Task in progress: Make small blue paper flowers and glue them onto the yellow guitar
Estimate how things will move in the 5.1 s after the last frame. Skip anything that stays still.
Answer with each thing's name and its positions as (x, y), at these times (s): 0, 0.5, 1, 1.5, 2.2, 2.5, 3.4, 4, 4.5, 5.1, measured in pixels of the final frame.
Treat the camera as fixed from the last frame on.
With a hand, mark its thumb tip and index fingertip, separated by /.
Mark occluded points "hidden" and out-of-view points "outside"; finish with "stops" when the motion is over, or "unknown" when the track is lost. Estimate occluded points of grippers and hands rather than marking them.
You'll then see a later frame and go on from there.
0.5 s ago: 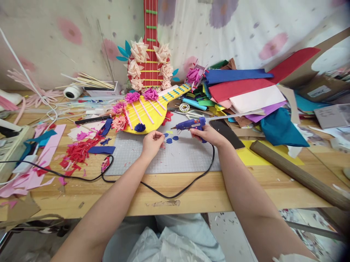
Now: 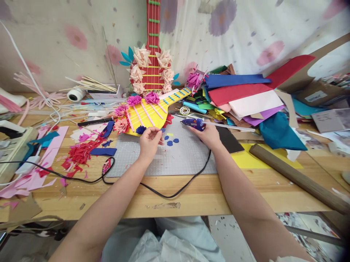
small blue paper petal: (164, 130) (159, 128) (138, 138) hidden hidden hidden hidden hidden hidden hidden
left hand: (163, 131)/(159, 131) (159, 131)/(157, 130) (137, 138)/(134, 142) (141, 135)/(137, 139) (142, 134)/(140, 136) (138, 132)/(140, 134) (164, 139)/(165, 137) (168, 139)/(166, 138) (168, 137)/(168, 137) (165, 137)/(166, 140)
right hand: (191, 128)/(199, 127) (164, 133)/(165, 132) (156, 133)/(156, 133) (162, 132)/(162, 132) (162, 133)/(162, 133) (162, 133)/(162, 133) (175, 136)/(172, 135) (194, 140)/(195, 140) (193, 130)/(199, 125) (191, 127)/(190, 131)

